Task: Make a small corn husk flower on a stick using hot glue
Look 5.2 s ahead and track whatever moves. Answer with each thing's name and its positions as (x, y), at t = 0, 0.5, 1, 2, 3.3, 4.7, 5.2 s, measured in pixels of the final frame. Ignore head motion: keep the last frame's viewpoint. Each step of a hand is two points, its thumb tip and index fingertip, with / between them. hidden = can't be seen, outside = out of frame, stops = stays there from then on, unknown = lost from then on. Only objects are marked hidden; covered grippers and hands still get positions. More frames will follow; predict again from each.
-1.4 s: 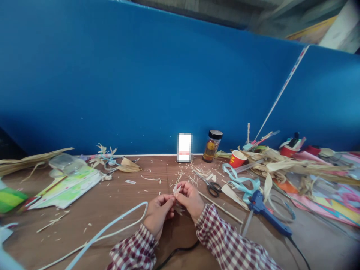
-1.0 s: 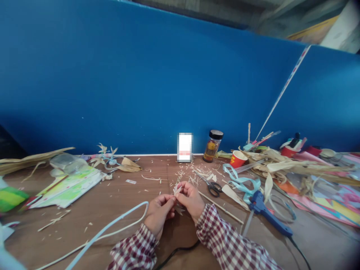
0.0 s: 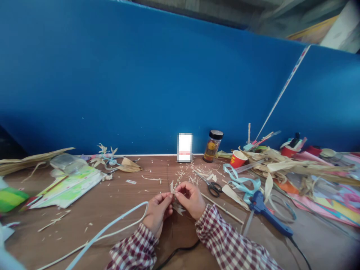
blue hot glue gun: (264, 209) (264, 209) (264, 209) (264, 209) (312, 194) (291, 182) (286, 185)
thin stick with husk petal: (172, 190) (174, 191) (170, 189) (172, 190) (173, 191) (219, 188) (236, 185)
small corn husk petal: (175, 191) (176, 188) (178, 192) (187, 192) stops
left hand: (175, 194)/(173, 195) (176, 196)/(174, 198) (173, 194)/(171, 194) (176, 196)/(174, 196) (177, 197)/(174, 197) (227, 193)/(225, 195) (240, 186)/(240, 191)
right hand: (176, 193)/(176, 193) (176, 191)/(177, 192) (180, 190)/(179, 188) (208, 209)/(205, 205) (311, 214)/(309, 198) (308, 193)/(292, 194) (293, 198)/(285, 205)

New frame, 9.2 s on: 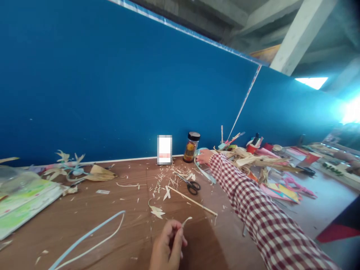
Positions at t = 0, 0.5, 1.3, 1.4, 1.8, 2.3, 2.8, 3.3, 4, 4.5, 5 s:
blue hot glue gun: (261, 203) (261, 203) (261, 203) (261, 203) (261, 203) (261, 203) (261, 203) (257, 199) (277, 192) (269, 191) (255, 191)
thin stick with husk petal: (184, 223) (183, 221) (148, 191) (151, 192) (149, 192) (151, 193) stops
left hand: (183, 229)/(183, 230) (181, 226)/(183, 228) (153, 195)/(151, 195) (155, 198)/(153, 197) (152, 197)/(150, 199) (155, 198)/(152, 200) stops
right hand: (197, 156)/(198, 154) (190, 185)/(188, 182) (182, 213)/(182, 211) (182, 200)/(182, 199) (190, 178)/(190, 180) (190, 184)/(189, 184) (211, 186)/(208, 181) (258, 205)/(260, 199) (280, 203)/(282, 198) (257, 195)/(259, 200) (258, 200)/(256, 197)

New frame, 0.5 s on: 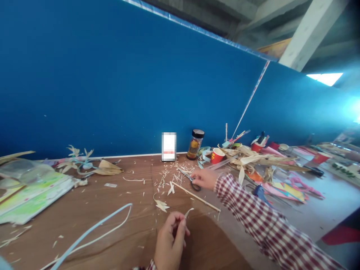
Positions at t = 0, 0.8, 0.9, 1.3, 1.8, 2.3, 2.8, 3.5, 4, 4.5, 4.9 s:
blue hot glue gun: (260, 193) (260, 193) (260, 193) (260, 193) (260, 193) (260, 193) (260, 197) (282, 191) (273, 189) (259, 189) (243, 188)
thin stick with husk petal: (187, 214) (153, 185) (156, 187) stops
left hand: (185, 219)/(187, 221) (158, 189)/(156, 190) (160, 192)/(158, 192) (158, 191)/(155, 193) (160, 192)/(157, 194) stops
right hand: (193, 181)/(192, 178) (186, 208)/(186, 205) (185, 196)/(185, 194) (194, 175)/(193, 176) (193, 180)/(192, 180) (214, 182)/(212, 178) (261, 203)/(263, 198) (284, 201)/(287, 196) (261, 193)/(262, 198) (261, 198)/(260, 195) unknown

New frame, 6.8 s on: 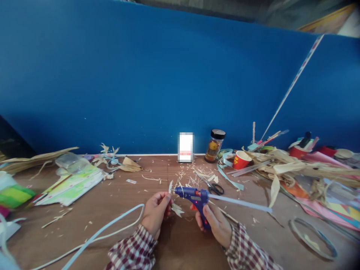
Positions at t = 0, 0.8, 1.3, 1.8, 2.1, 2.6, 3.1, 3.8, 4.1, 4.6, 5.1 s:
right hand: (204, 204)/(193, 208) (202, 207)/(194, 211) (201, 207)/(194, 211) (201, 207)/(195, 212) (200, 207)/(194, 213) (200, 208)/(194, 213) (201, 207)/(195, 212) (202, 208)/(195, 213) (202, 208)/(196, 213) (201, 215)/(200, 226) (200, 210)/(198, 219)

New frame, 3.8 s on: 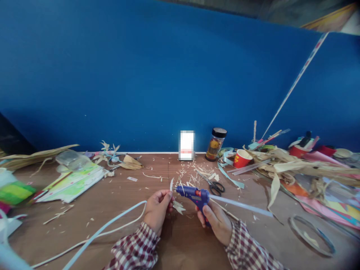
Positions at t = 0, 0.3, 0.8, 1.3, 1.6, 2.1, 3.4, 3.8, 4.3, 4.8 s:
blue hot glue gun: (197, 197) (198, 197) (195, 201) (195, 198) (202, 194) (277, 204) (321, 240) stops
right hand: (204, 205)/(197, 211) (204, 205)/(198, 211) (204, 212)/(201, 223) (202, 208)/(199, 216) (209, 204)/(206, 212) (283, 219)/(283, 206) (194, 191)/(194, 191) (192, 190)/(192, 189) (192, 189)/(193, 189) (192, 190)/(189, 191)

